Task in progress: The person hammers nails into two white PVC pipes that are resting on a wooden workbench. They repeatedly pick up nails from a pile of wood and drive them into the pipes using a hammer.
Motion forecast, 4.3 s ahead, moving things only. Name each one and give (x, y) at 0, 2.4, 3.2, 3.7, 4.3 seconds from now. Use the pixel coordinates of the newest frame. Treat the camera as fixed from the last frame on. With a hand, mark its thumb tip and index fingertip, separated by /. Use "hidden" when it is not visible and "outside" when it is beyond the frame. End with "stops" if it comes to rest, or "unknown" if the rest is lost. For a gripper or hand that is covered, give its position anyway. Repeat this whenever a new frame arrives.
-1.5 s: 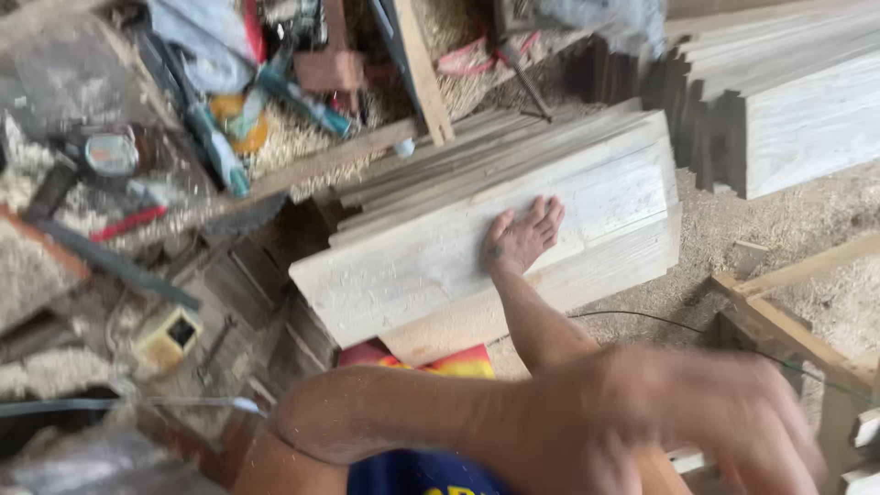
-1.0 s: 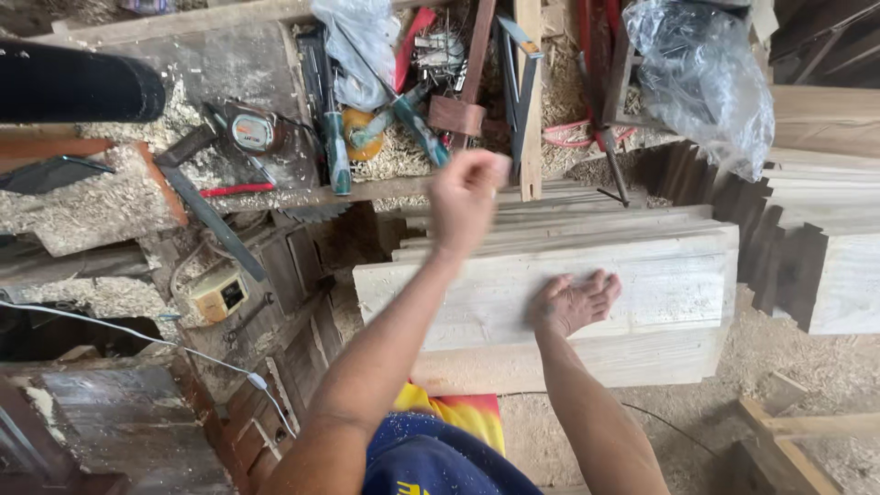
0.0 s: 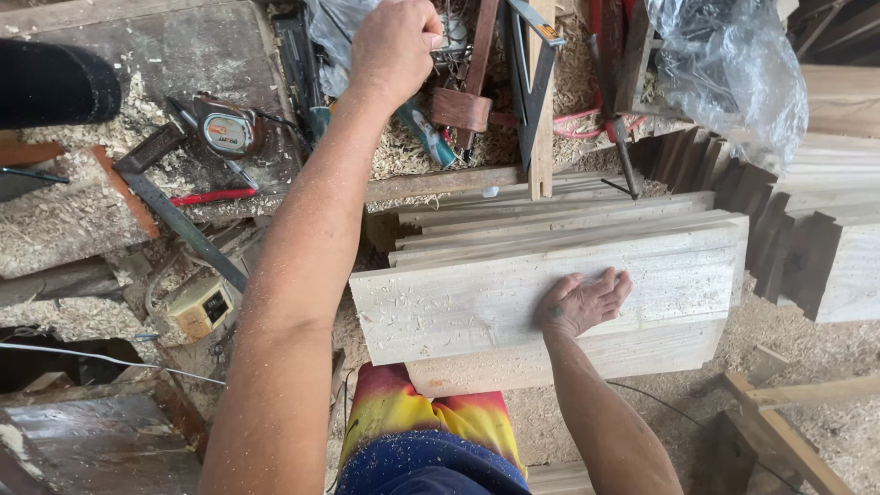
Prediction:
small metal nails: hidden hidden hidden (434, 281) (425, 324)

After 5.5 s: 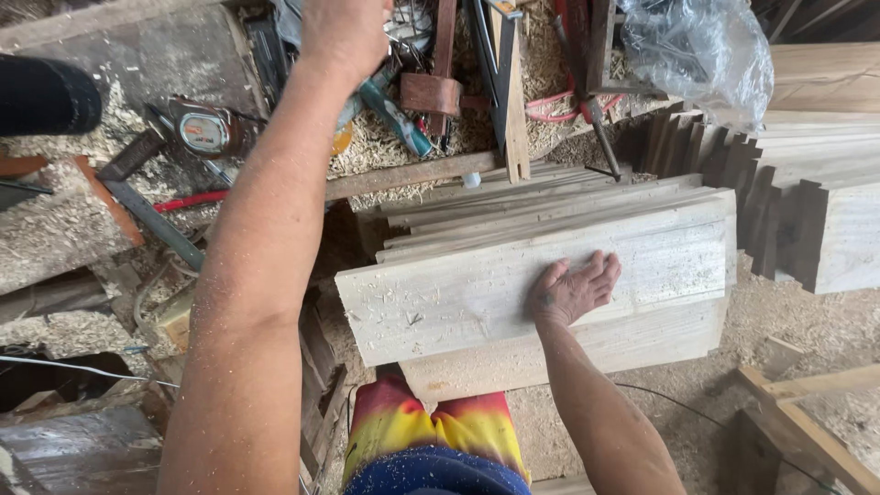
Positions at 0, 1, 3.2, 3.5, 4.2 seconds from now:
left hand: (382, 13)/(389, 10) (400, 360)/(401, 367) unknown
right hand: (563, 263)/(602, 251) (571, 245)/(610, 240) outside outside outside

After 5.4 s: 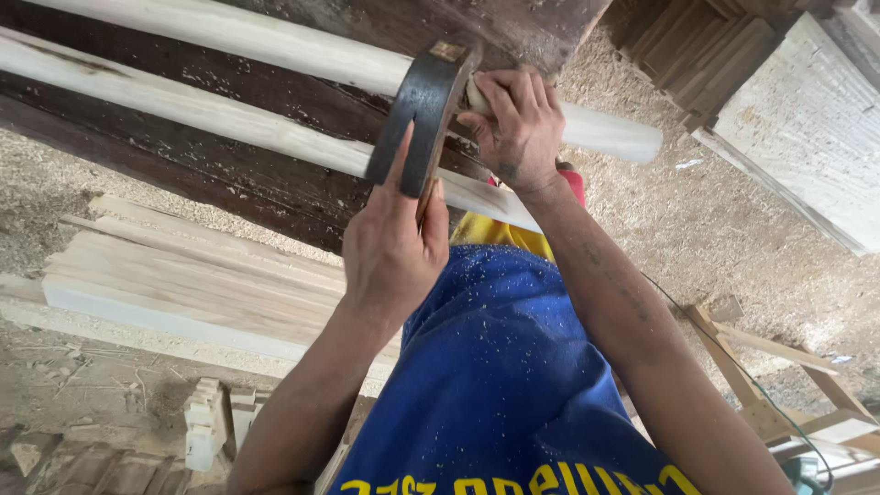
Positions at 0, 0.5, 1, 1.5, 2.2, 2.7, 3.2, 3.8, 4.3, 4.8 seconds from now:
claw hammer with wooden handle: (417, 144) (430, 138) (437, 117) (428, 134) (461, 112) (453, 125) (418, 222) (445, 250) (432, 291) (384, 290)
white pipe with dark knot marks: (323, 54) (308, 61) (307, 45) (326, 57) (324, 57) (338, 67) (376, 67) stops
left hand: (442, 186)/(408, 127) (443, 189)/(417, 125) (439, 171)/(425, 107) (445, 178)/(430, 136) (425, 160)/(445, 90) (418, 176)/(435, 109) (448, 251)/(411, 210) (481, 264)/(425, 238) (466, 298)/(417, 275) (413, 300)/(373, 276)
right hand: (455, 115)/(482, 80) (460, 121)/(481, 89) (457, 99)/(485, 75) (463, 116)/(485, 85) (486, 122)/(494, 102) (472, 127)/(490, 99) outside outside outside (500, 34)/(495, 29)

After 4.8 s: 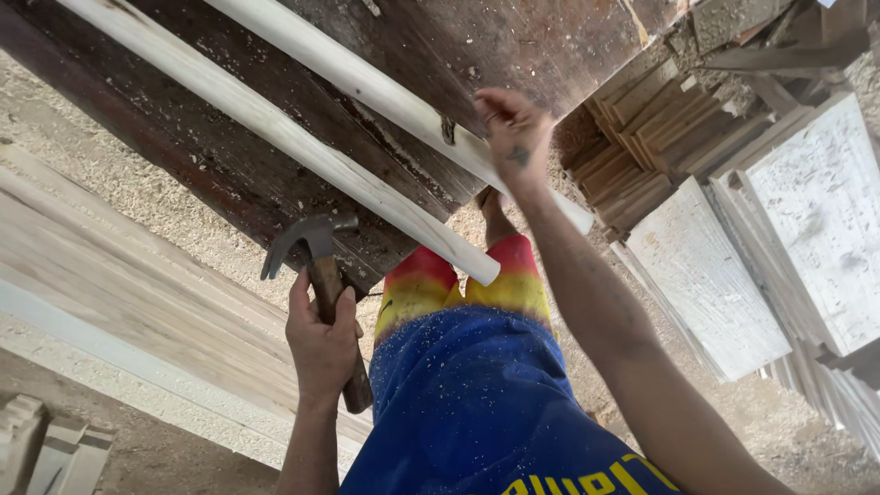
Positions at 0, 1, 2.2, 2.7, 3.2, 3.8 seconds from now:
claw hammer with wooden handle: (325, 278) (385, 182) (423, 150) (430, 165) (405, 156) (424, 177)
white pipe with dark knot marks: (378, 94) (371, 103) (356, 88) (363, 94) (327, 79) (345, 91)
left hand: (352, 293)/(318, 263) (397, 218)/(369, 168) (414, 198)/(417, 141) (413, 208)/(424, 170) (409, 198)/(387, 136) (414, 208)/(422, 161)
right hand: (488, 98)/(485, 93) (435, 136)/(434, 131) (439, 170)/(458, 138) (443, 172)/(459, 141) (435, 177)/(453, 150) (449, 169)/(460, 144)

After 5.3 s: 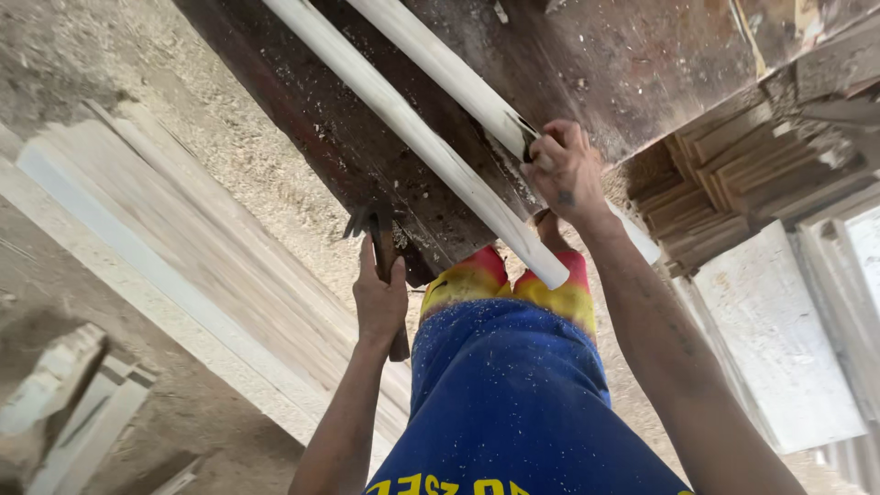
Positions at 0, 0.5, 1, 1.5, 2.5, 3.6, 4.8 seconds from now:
claw hammer with wooden handle: (384, 254) (385, 260) (387, 256) (393, 225) (396, 215) (402, 161) (426, 119)
white pipe with dark knot marks: (461, 83) (482, 133) (491, 122) (464, 116) (464, 116) (429, 80) (443, 92)
left hand: (401, 261)/(367, 233) (401, 268)/(373, 239) (402, 267)/(376, 242) (412, 227)/(406, 231) (418, 222)/(411, 227) (421, 182)/(393, 154) (449, 151)/(404, 108)
right hand: (527, 170)/(533, 151) (588, 231)/(596, 229) (585, 233)/(594, 224) (596, 204)/(628, 183) (648, 75)/(647, 67) (493, 79)/(489, 74) (480, 108)/(496, 79)

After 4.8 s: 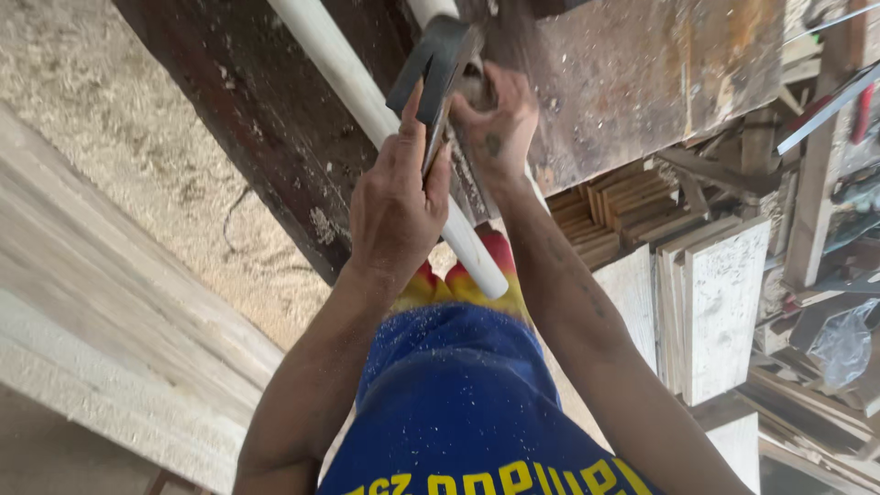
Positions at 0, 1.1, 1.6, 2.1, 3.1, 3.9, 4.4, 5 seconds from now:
claw hammer with wooden handle: (433, 103) (469, 73) (475, 101) (444, 89) (349, 200) hidden hidden hidden
white pipe with dark knot marks: (465, 76) (522, 81) (538, 89) (529, 80) (580, 90) hidden hidden hidden
left hand: (449, 149)/(411, 82) (457, 141)/(451, 79) (460, 143)/(470, 92) (445, 147)/(426, 80) (375, 193)/(358, 185) (759, 275)/(753, 268) outside outside
right hand: (462, 89)/(487, 60) (460, 87)/(483, 65) (464, 74)/(496, 58) (464, 83)/(494, 56) (532, 237)/(563, 197) (752, 300)/(751, 313) (735, 299)/(741, 314) (730, 298)/(739, 314)

